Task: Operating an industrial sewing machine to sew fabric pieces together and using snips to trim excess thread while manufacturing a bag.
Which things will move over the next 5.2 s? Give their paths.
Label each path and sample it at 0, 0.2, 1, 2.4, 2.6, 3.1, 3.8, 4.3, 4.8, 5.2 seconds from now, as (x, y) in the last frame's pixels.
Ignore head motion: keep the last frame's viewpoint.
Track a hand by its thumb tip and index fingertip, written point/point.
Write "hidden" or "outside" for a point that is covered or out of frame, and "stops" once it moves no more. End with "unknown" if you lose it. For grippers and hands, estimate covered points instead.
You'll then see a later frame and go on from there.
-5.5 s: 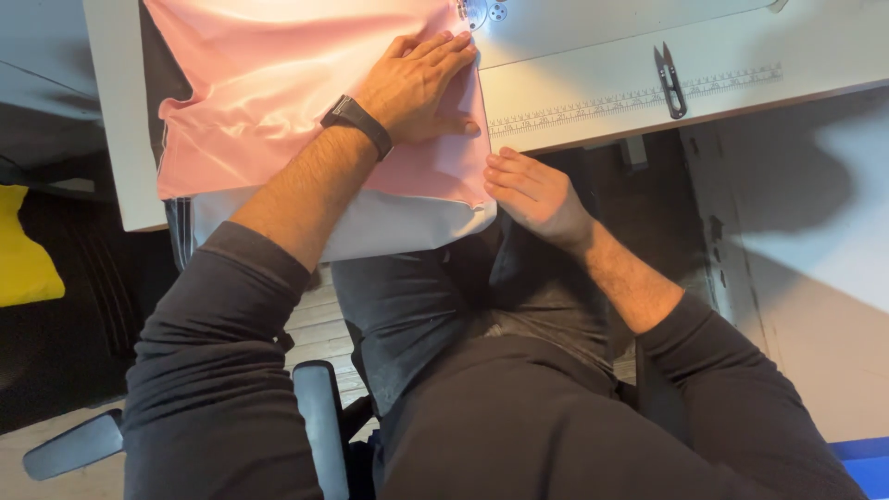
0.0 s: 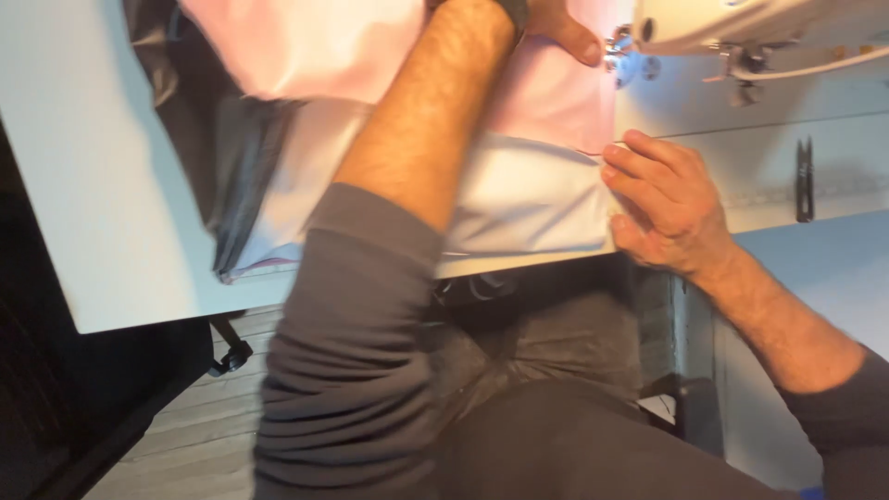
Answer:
pink and white fabric bag: (354, 97) (366, 96) (435, 96) (447, 96) (433, 82) (455, 105) (438, 124) (409, 123) (422, 106) (405, 113)
right hand: (616, 212)/(610, 172) (615, 209)/(606, 178) (637, 252)/(628, 211) (589, 260)/(608, 235) (587, 237)/(597, 218) (588, 261)/(561, 256) (614, 256)/(635, 207) (592, 271)/(623, 210) (595, 272)/(627, 207) (589, 266)/(622, 195)

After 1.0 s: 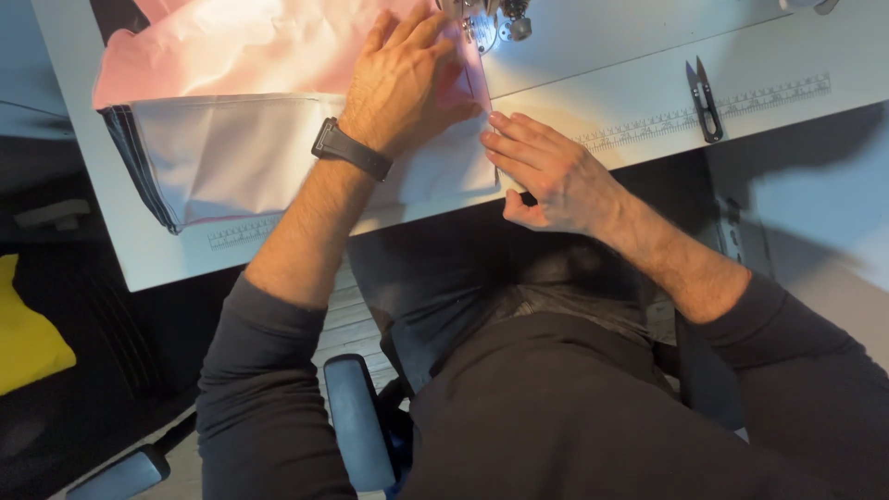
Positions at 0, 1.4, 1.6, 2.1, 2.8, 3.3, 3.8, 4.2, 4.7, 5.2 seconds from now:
pink and white fabric bag: (292, 81) (286, 76) (284, 70) (316, 85) (276, 95) (269, 101) (283, 88) (270, 96) (267, 76) (261, 67)
left hand: (473, 107)/(448, 62) (87, 151)/(70, 148) (48, 99)/(15, 72) (288, 102)/(253, 84) (469, 152)/(475, 127) (465, 146)/(464, 113) (464, 148)/(463, 106) (461, 139)/(462, 96) (457, 115)/(456, 79) (454, 100)/(454, 54)
right hand: (516, 187)/(489, 149) (466, 198)/(475, 172) (468, 180)/(474, 162) (478, 202)/(462, 204) (493, 193)/(488, 143) (481, 209)/(486, 149) (483, 211)/(487, 145) (480, 207)/(485, 136) (469, 188)/(484, 120) (462, 172)/(481, 105)

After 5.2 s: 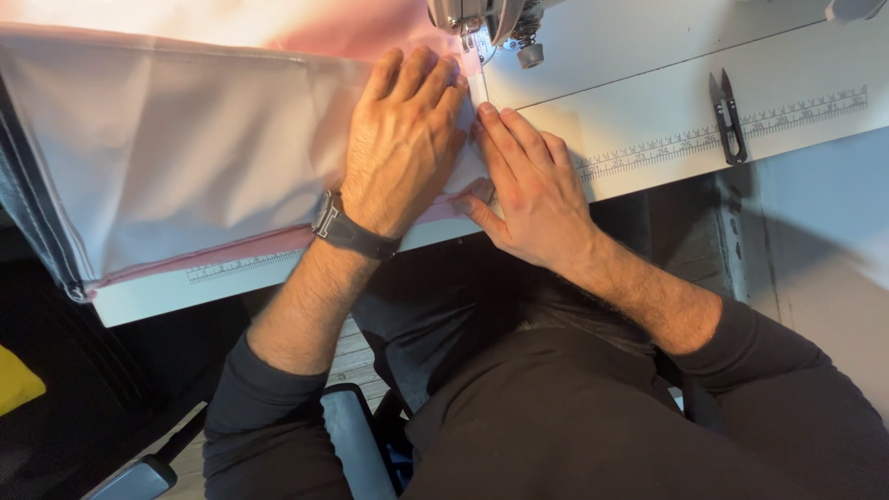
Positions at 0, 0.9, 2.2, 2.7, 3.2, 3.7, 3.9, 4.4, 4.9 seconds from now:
pink and white fabric bag: (229, 97) (228, 79) (230, 74) (228, 39) (230, 23) (224, 41) (210, 109) (141, 281) (136, 282)
black thread snips: (728, 118) (728, 118) (728, 118) (728, 118) (728, 118) (728, 118) (728, 118) (633, 133) (375, 189)
left hand: (454, 124)/(454, 73) (452, 104)/(448, 46) (453, 102)/(451, 46) (451, 100)/(448, 44) (486, 110)/(438, 45) (484, 116)/(440, 34) (454, 154)/(409, 77) (388, 217)/(308, 167) (373, 217)/(306, 176)
right hand: (463, 201)/(485, 128) (452, 179)/(479, 104) (796, 72)/(870, 19) (791, 122)/(812, 104) unknown

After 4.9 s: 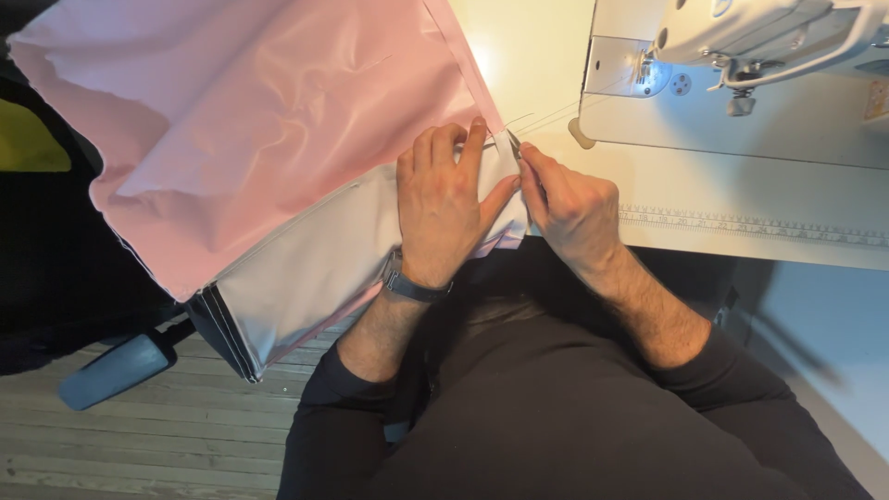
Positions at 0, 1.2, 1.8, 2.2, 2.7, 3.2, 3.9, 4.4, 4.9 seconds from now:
pink and white fabric bag: (278, 160) (276, 161) (281, 157) (280, 156) (308, 218) (421, 324) (620, 363) outside outside
black thread snips: (522, 161) (520, 161) (532, 159) (559, 171) (620, 188) (726, 219) outside outside (885, 479)
left hand: (514, 186)/(478, 124) (508, 173)/(483, 122) (514, 173)/(491, 128) (507, 173)/(489, 132) (534, 248)/(533, 227) (719, 439)/(705, 385) outside outside outside
right hand: (522, 168)/(524, 150) (521, 183)/(522, 147) (529, 176)/(535, 145) (556, 188)/(571, 150) (636, 209)/(597, 184) (672, 258)/(668, 243) outside outside outside

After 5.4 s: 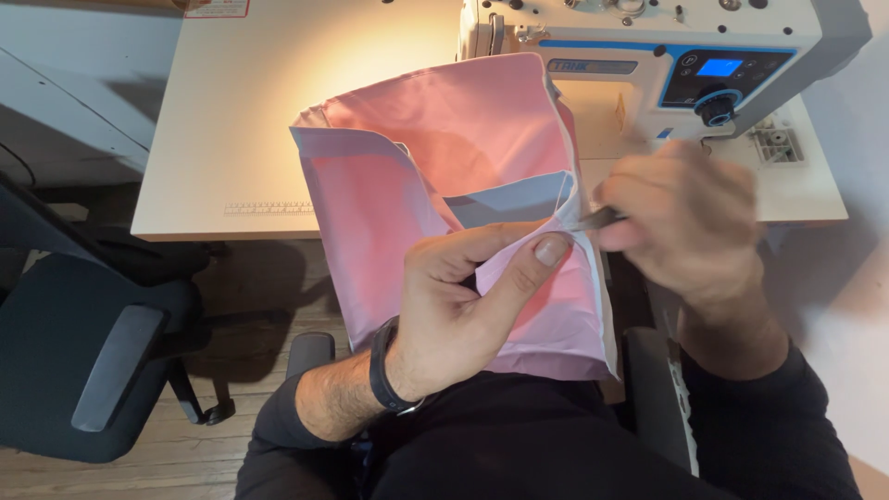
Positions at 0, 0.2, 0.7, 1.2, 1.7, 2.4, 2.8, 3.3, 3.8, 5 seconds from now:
pink and white fabric bag: (456, 215) (457, 216) (461, 210) (464, 205) (464, 208) (479, 221) (448, 229) (458, 210) (470, 199) (460, 191)
black thread snips: (600, 218) (741, 138) (683, 109) (586, 181) (694, 128) (667, 197) (671, 289) (691, 291) (685, 256) (677, 174)
left hand: (549, 252)/(566, 226) (563, 256)/(564, 224) (546, 226)/(533, 192) (555, 236)/(544, 200) (555, 230)/(547, 202) (516, 213)/(504, 165) (542, 248)/(552, 242) (577, 244)/(581, 260) (600, 221)/(588, 257) (617, 278)/(581, 256)
right hand: (572, 227)/(604, 189) (780, 154)/(724, 112) (642, 153)/(627, 121) (571, 212)/(597, 143) (711, 175)/(658, 101) (575, 200)/(607, 168) (610, 245)/(627, 239) (687, 326)/(673, 263) (682, 289)/(695, 217) (628, 181)/(610, 199)

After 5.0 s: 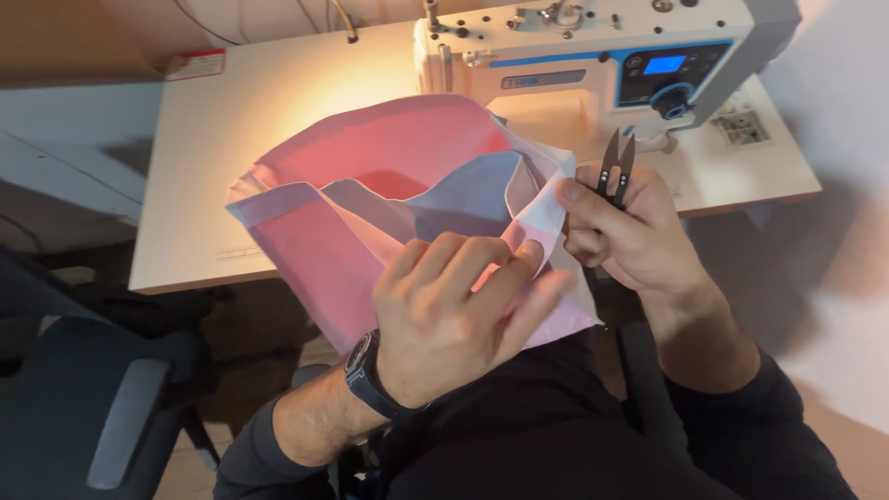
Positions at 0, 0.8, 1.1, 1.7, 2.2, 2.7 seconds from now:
pink and white fabric bag: (410, 215) (414, 235) (420, 245) (408, 235) (389, 254) (384, 294)
black thread snips: (614, 174) (568, 213) (584, 214) (571, 231) (600, 233) (642, 254)
left hand: (558, 280)/(521, 263) (449, 223)/(452, 214) (244, 193)/(161, 151) (503, 250)/(491, 236) (477, 247)/(474, 232) (513, 245)/(492, 240)
right hand: (571, 185)/(558, 204) (513, 239)/(511, 241) (533, 242)/(531, 247) (524, 258)/(518, 248) (552, 266)/(538, 265) (576, 288)/(572, 286)

